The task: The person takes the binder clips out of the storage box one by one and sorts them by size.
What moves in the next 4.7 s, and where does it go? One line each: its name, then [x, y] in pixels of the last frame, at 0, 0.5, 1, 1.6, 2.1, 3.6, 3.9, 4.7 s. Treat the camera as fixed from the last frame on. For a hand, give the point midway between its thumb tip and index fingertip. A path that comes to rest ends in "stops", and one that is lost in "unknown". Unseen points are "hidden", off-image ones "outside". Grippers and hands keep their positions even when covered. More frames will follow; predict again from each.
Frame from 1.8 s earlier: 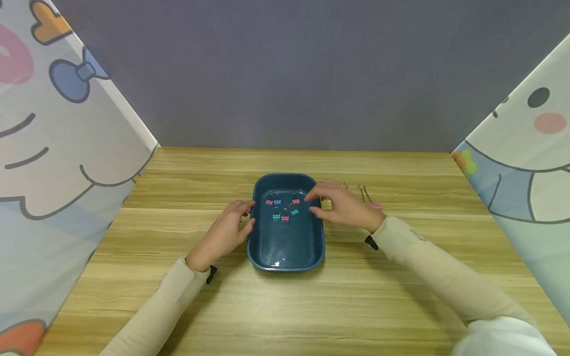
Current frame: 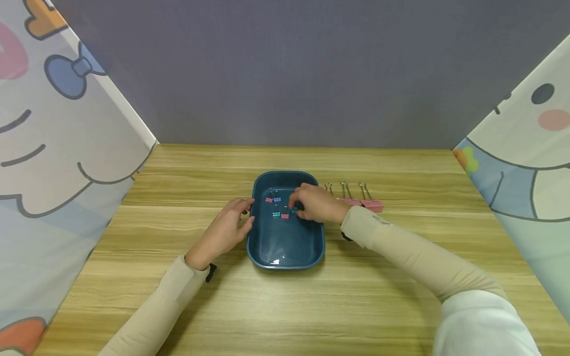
small teal binder clip: [295, 211] [294, 210] hidden hidden [302, 202] [330, 226] stops
right hand: [293, 215] [293, 217] [294, 216] [291, 215] [303, 206] [333, 231] [333, 233] [326, 214]

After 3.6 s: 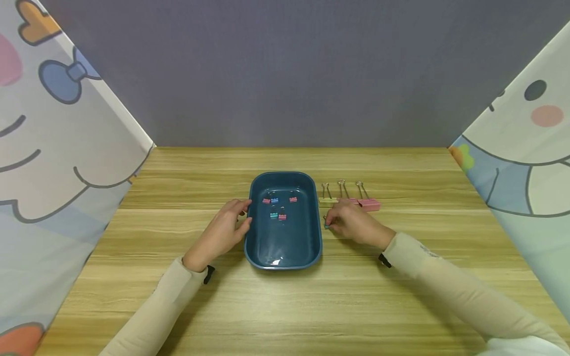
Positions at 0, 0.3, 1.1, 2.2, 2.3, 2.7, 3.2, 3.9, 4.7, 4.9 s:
right hand: [330, 230] [330, 232] [323, 214] [295, 214] [292, 214] [285, 215] [282, 219] stops

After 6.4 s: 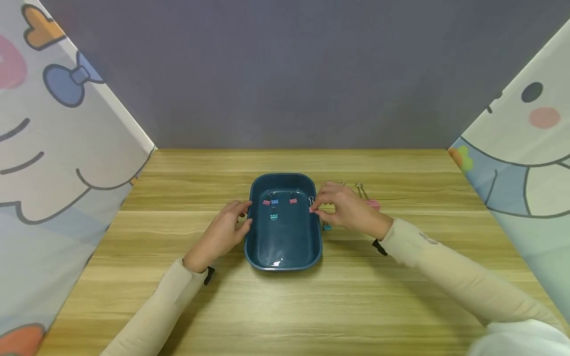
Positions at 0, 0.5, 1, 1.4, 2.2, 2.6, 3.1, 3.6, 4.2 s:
small pink binder clip: [313, 210] [332, 216] [338, 226] [339, 231] [338, 231] [338, 233] [338, 233] [338, 233] hidden
right hand: [315, 215] [335, 222] [342, 233] [342, 237] [341, 239] [338, 231] [327, 223] [308, 218] unknown

